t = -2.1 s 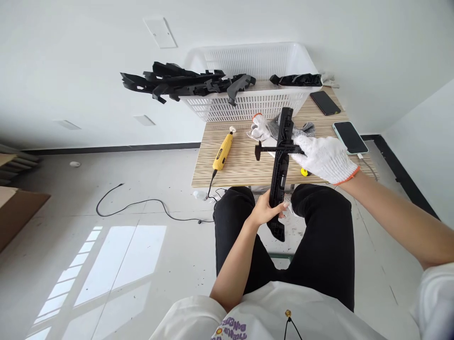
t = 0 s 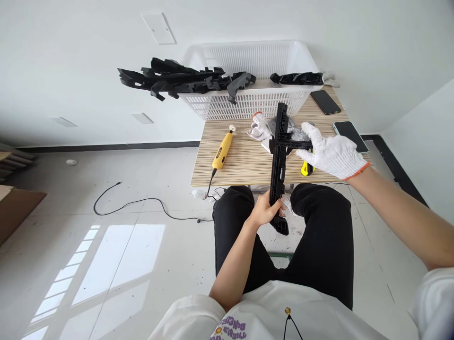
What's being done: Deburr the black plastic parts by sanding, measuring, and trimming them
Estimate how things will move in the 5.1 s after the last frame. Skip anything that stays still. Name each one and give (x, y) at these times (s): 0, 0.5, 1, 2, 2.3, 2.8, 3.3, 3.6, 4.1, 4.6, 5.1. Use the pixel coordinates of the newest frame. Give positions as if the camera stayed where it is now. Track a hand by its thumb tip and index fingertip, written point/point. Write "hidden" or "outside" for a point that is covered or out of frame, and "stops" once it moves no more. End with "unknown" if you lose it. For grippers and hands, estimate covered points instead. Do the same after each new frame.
long black plastic bracket: (279, 167) (276, 168) (276, 170) (272, 175) (271, 177) (272, 176) (273, 179) (279, 186) (267, 189) (265, 189) (275, 195)
black caliper: (294, 144) hidden hidden (285, 156) (283, 157) (283, 157) (283, 156) (286, 155) (284, 158) stops
left hand: (284, 198)/(283, 197) (283, 196)/(281, 194) (283, 196)/(281, 193) (281, 208)/(280, 193) (280, 212)/(279, 195) (284, 212)/(282, 194) (283, 215)/(284, 197) (284, 219)/(285, 203) (281, 214)/(277, 204) (277, 209)/(274, 202) (286, 209)/(284, 204)

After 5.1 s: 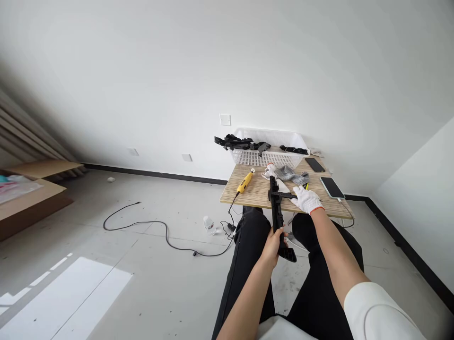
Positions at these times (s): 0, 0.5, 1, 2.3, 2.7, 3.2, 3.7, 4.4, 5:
long black plastic bracket: (277, 215) (277, 218) (275, 217) (268, 196) (270, 194) (267, 193) (267, 191) (273, 183) (279, 173)
black caliper: (284, 195) (283, 194) (280, 197) (280, 192) (277, 192) (277, 193) (276, 192) (282, 185) (285, 183)
left hand: (284, 226)/(283, 225) (285, 231)/(283, 227) (282, 229)/(280, 225) (271, 211)/(272, 211) (270, 213)/(272, 213) (269, 213)/(270, 213) (268, 212)/(269, 212) (273, 214)/(268, 210) (262, 205)/(263, 205)
right hand: (290, 197)/(295, 189) (291, 198)/(295, 189) (287, 204)/(292, 194) (288, 197)/(291, 202) (291, 195)/(289, 196) (285, 198)/(286, 194) (287, 198)/(286, 191) (293, 194)/(292, 184) (296, 192)/(296, 182)

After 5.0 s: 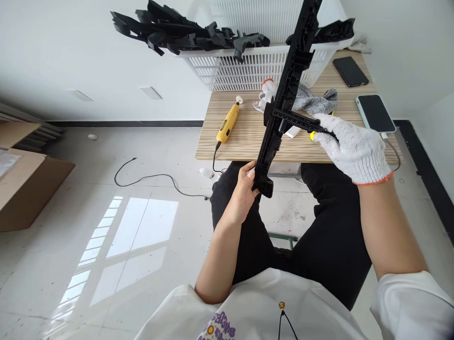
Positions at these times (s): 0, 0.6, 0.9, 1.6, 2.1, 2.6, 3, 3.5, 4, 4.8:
long black plastic bracket: (284, 99) (283, 115) (278, 119) (278, 117) (276, 114) (271, 111) (272, 107) (276, 106) (281, 110) (281, 118)
black caliper: (296, 119) (305, 104) (299, 108) (297, 114) (293, 111) (287, 112) (287, 109) (292, 110) (296, 113) (298, 109)
left hand: (253, 168)/(258, 162) (255, 103)/(251, 101) (271, 91)/(265, 116) (271, 104)/(262, 127) (270, 100)/(260, 124) (264, 101)/(259, 121) (264, 102)/(259, 121) (271, 112)/(267, 119) (274, 121)/(274, 124) (277, 122)/(276, 120)
right hand: (316, 136)/(318, 114) (326, 113)/(320, 97) (316, 114)/(311, 101) (310, 119)/(310, 106) (307, 119)/(305, 107) (294, 121)/(300, 97) (294, 118)/(299, 93) (302, 119)/(304, 107) (302, 120)/(312, 110) (303, 118)/(321, 108)

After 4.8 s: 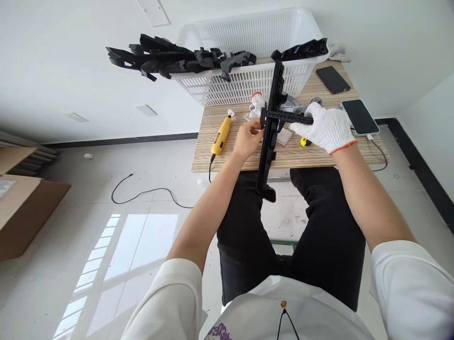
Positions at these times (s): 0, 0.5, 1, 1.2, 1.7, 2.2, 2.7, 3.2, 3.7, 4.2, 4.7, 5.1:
long black plastic bracket: (271, 127) (272, 155) (272, 156) (264, 156) (272, 163) (270, 163) (271, 162) (276, 163) (280, 162) (281, 160) (281, 157) (280, 152)
black caliper: (287, 117) (278, 122) (279, 121) (279, 123) (293, 138) (287, 147) (286, 149) (290, 152) (291, 155) (294, 158) (295, 157) (298, 154)
left hand: (268, 131)/(267, 129) (257, 137)/(255, 128) (285, 182)/(284, 187) (273, 176)/(280, 179) (275, 186)/(282, 197) (274, 190)/(276, 186) (287, 206)/(276, 195) (283, 199)/(275, 194) (295, 228)/(279, 193) (293, 227)/(285, 196) (292, 224)/(289, 199) (296, 220)/(291, 200)
right hand: (292, 126)/(308, 115) (283, 130)/(295, 131) (285, 132)/(298, 129) (285, 135)/(299, 128) (301, 150)/(311, 140) (297, 154)/(307, 148) (292, 158)/(305, 154) (300, 157)/(313, 160) (302, 159)/(312, 159) (305, 160)/(318, 164) (301, 161)/(316, 158) (310, 161)/(313, 150)

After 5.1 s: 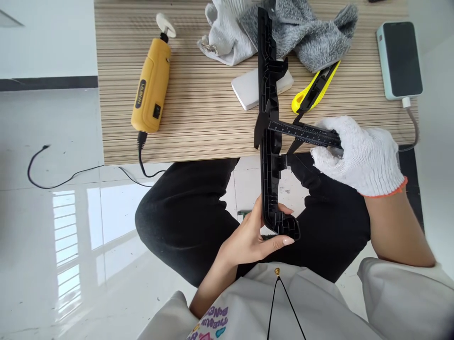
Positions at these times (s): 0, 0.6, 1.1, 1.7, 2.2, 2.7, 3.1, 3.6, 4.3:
black caliper: (299, 132) (294, 150) (292, 149) (291, 145) (293, 147) (293, 147) (292, 147) (296, 148) (290, 158)
left hand: (294, 243)/(286, 209) (288, 230)/(284, 210) (282, 224)/(278, 206) (282, 224)/(277, 207) (283, 221)/(276, 203) (292, 232)/(278, 200) (299, 246)/(276, 195) (300, 264)/(278, 204) (295, 251)/(274, 201)
right hand: (319, 146)/(324, 125) (317, 155)/(311, 134) (321, 149)/(307, 129) (318, 146)/(306, 127) (318, 148)/(312, 136) (318, 149)/(327, 149) (317, 150)/(325, 150) (316, 158)/(322, 136) (319, 168)/(312, 137)

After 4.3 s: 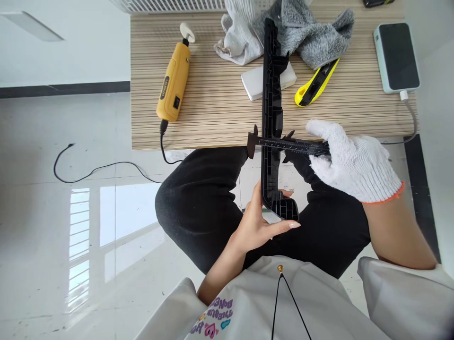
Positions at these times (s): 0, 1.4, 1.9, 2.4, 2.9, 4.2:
long black plastic bracket: (272, 121) (270, 111) (269, 111) (268, 110) (265, 105) (272, 106)
black caliper: (292, 145) (291, 148) (290, 148) (287, 151) (283, 153) (288, 152)
left hand: (296, 228)/(277, 183) (294, 223)/(270, 173) (293, 225)/(270, 178) (289, 218)/(272, 178) (283, 207)/(273, 175) (289, 208)/(279, 174)
right hand: (318, 153)/(312, 125) (311, 147)/(321, 149) (310, 148)/(313, 145) (300, 152)/(309, 146) (296, 155)/(299, 145) (306, 150)/(320, 158)

